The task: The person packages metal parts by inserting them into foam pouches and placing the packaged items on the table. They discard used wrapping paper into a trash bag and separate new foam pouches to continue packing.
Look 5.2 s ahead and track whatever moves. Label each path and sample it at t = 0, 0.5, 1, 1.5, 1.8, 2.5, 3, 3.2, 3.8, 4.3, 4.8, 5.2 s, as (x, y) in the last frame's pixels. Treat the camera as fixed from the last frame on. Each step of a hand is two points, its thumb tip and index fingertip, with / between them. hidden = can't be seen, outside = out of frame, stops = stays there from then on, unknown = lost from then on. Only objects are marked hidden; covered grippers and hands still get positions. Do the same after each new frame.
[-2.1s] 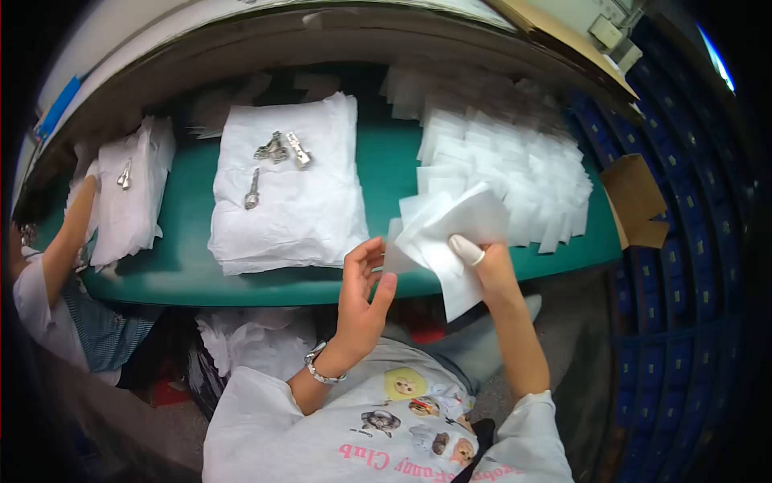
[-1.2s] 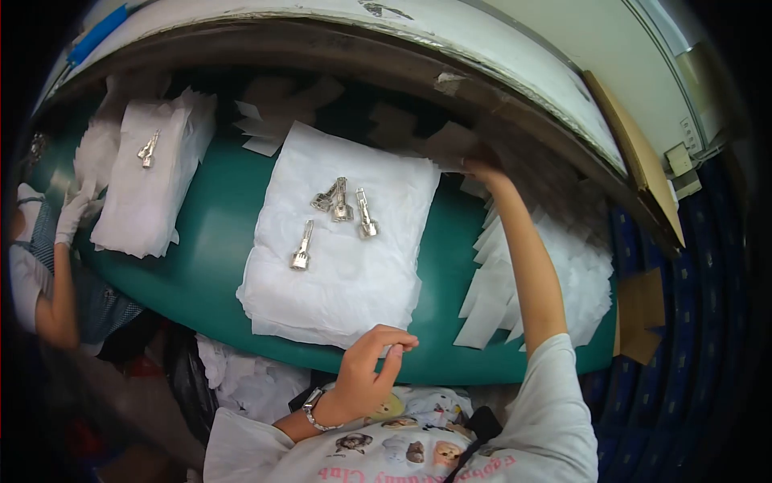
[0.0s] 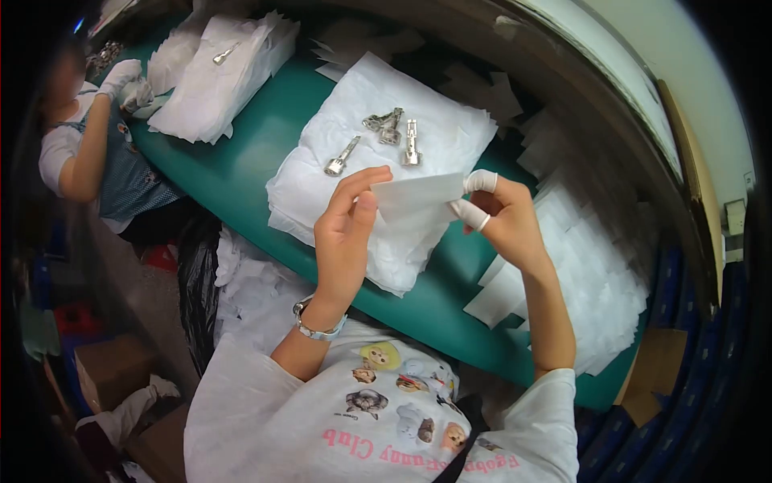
white foam pouch: (419, 200) (345, 205) (334, 205) (381, 203) (380, 205) (371, 204) (414, 201) (439, 239) (499, 315) (538, 317) (540, 304) (559, 287)
silver metal part: (411, 144) (411, 144) (412, 147) (382, 163) (362, 168) (397, 184) hidden hidden hidden hidden hidden hidden
left hand: (375, 190)/(383, 177) (315, 201)/(319, 191) (329, 206)/(308, 182) (368, 209)/(352, 171) (361, 211)/(346, 174) (362, 183)/(360, 177) (397, 193)/(401, 186) (435, 220)/(438, 214) (511, 301)/(511, 301) (563, 302)/(562, 289) (569, 290)/(568, 279) (584, 272)/(583, 262)
right hand: (454, 210)/(451, 201) (415, 133)/(413, 119) (418, 141)/(418, 130) (397, 156)/(376, 136) (377, 160)/(359, 140) (419, 183)/(416, 163) (442, 232)/(464, 174) (458, 253)/(466, 207) (499, 325)/(507, 308) (540, 333)/(560, 317) (529, 328)/(547, 315) (532, 317)/(556, 300)

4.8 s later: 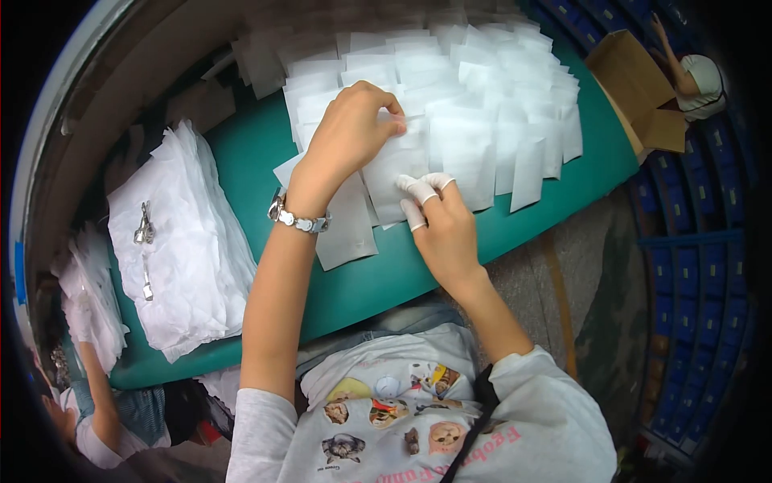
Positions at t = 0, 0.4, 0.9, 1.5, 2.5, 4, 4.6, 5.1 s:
white foam pouch: (396, 173) (394, 134) (392, 125) (387, 122) (457, 128) stops
white foam pouch: hidden (464, 163) (464, 163) (464, 163) (465, 159) (504, 141) (484, 115) (489, 114)
left hand: (397, 126)/(385, 117) (385, 91)/(375, 84) (386, 82)/(360, 65) (358, 82)/(353, 71) (458, 96)/(440, 73) (496, 91)/(480, 76) (500, 65)/(485, 49) (495, 78)/(489, 71)
right hand: (409, 210)/(404, 178) (396, 197)/(396, 151) (387, 185)/(392, 138) (383, 197)/(389, 149) (467, 205)/(476, 153) (468, 166)/(529, 141) (463, 140)/(506, 105) (479, 154)/(488, 128)

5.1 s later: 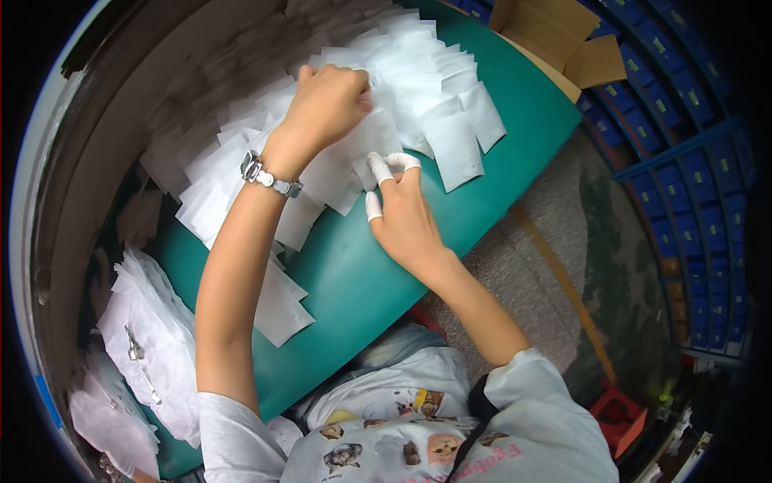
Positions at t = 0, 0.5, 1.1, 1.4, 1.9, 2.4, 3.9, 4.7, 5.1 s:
white foam pouch: (454, 147) (452, 146) (428, 121) (424, 118) (432, 123) (432, 123) hidden hidden hidden
white foam pouch: (485, 117) (485, 117) (485, 117) (485, 117) (511, 123) (476, 111) hidden hidden hidden
white foam pouch: (280, 309) (280, 309) (280, 309) (280, 309) (280, 309) (280, 309) (264, 296) (267, 295) (241, 264)
left hand: (366, 104)/(357, 99) (422, 83)/(413, 52) (391, 75)/(370, 67) (397, 61)/(380, 48) (426, 105)/(423, 74) (473, 92)/(479, 43) (229, 256)/(216, 221) (233, 275)/(224, 231) (210, 242)/(196, 205)
right hand: (374, 195)/(375, 162) (466, 173)/(477, 143) (428, 140)/(430, 111) (446, 135)/(451, 109) (506, 137)/(514, 127) (468, 126)/(500, 100) (296, 269)/(274, 246) (292, 317)/(257, 308) (267, 279)/(234, 266)

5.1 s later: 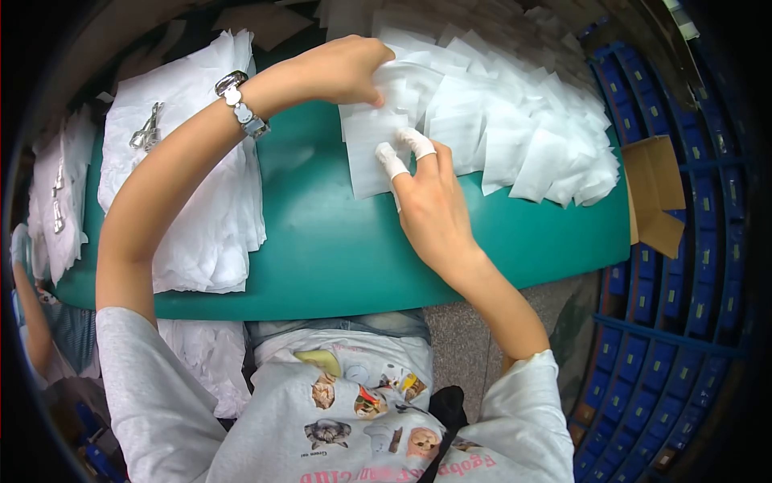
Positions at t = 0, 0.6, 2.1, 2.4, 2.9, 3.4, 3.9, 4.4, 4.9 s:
white foam pouch: hidden hidden hidden outside (302, 168) (381, 266) (373, 264) (355, 203) (323, 161)
white foam pouch: hidden hidden hidden hidden hidden (415, 275) (410, 274) (401, 197) (320, 131)
white foam pouch: hidden hidden hidden (606, 208) (606, 208) (595, 213) (609, 210) (598, 193) hidden
left hand: (375, 105)/(382, 64) (390, 125)/(392, 103) (301, 3)/outside outside (280, 160)/(268, 155) (366, 251)/(367, 241) (363, 252)/(361, 239) (349, 199)/(337, 174) (300, 154)/(304, 147)
right hand: (408, 186)/(391, 148) (393, 191)/(418, 140) (286, 242)/(255, 227) (296, 230)/(272, 217) (389, 136)/(406, 92) (608, 217)/(622, 229) (605, 198)/(612, 205) (605, 185)/(601, 185) (352, 150)/(338, 110)

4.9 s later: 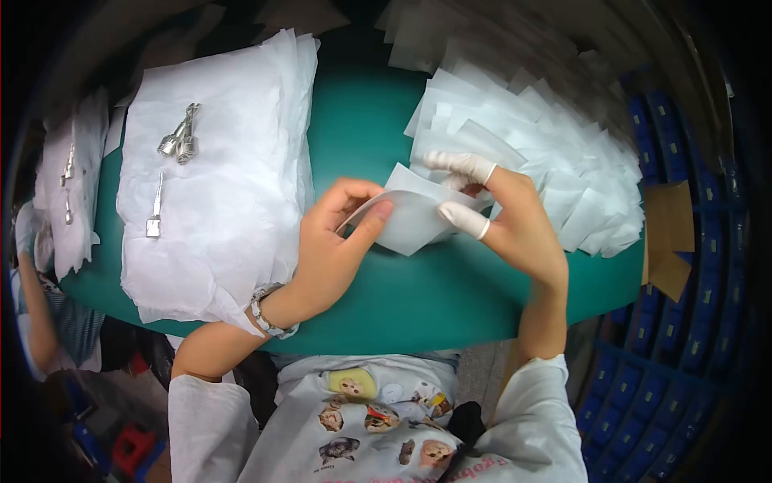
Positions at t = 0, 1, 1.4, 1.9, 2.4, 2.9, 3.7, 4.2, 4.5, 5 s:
silver metal part: (187, 136) (187, 136) (187, 136) (181, 136) (215, 129) (413, 225) hidden hidden hidden hidden
white foam pouch: (410, 220) (437, 230) (425, 224) (417, 207) (417, 220) (409, 234) (397, 211) (412, 45) (417, 48) hidden
white foam pouch: (408, 184) (396, 176) hidden hidden hidden (392, 200) (336, 163) (406, 201) (411, 209) (410, 209)
left hand: (385, 207)/(385, 196) (385, 209)/(395, 213) (400, 237)/(393, 243) (391, 239)/(381, 229) (396, 234)/(378, 227) (399, 238)/(379, 230) (336, 199)/(342, 175) (379, 208)/(384, 188) (391, 232)/(399, 221) (398, 238)/(385, 224)
right hand: (445, 215)/(433, 166) (464, 226)/(447, 221) (414, 145)/(382, 135) (177, 158)/(191, 100) (207, 98)/(212, 77) (424, 200)/(412, 180) (433, 220)/(441, 207) (442, 38)/(431, 9) (402, 11)/outside (206, 37)/(203, 33)

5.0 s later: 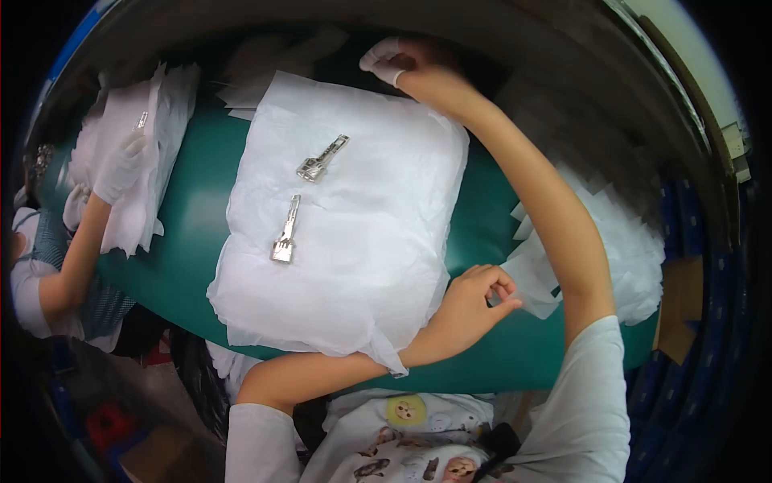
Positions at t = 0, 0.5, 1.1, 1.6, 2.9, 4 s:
silver metal part: (321, 159) (408, 160) (552, 276) hidden hidden hidden
bunch of white foam pouches: hidden hidden hidden hidden (411, 72) (552, 316)
left hand: (519, 304)/(509, 292) (520, 293)/(506, 273) (516, 285)/(507, 271) (517, 279)/(516, 268) (506, 322)/(521, 304) (536, 302)/(528, 268)
right hand: (378, 73)/(369, 65) (442, 151)/(432, 137) (572, 274)/(572, 260) (539, 290)/(537, 258) (430, 64)/(432, 60) (557, 317)/(551, 288)

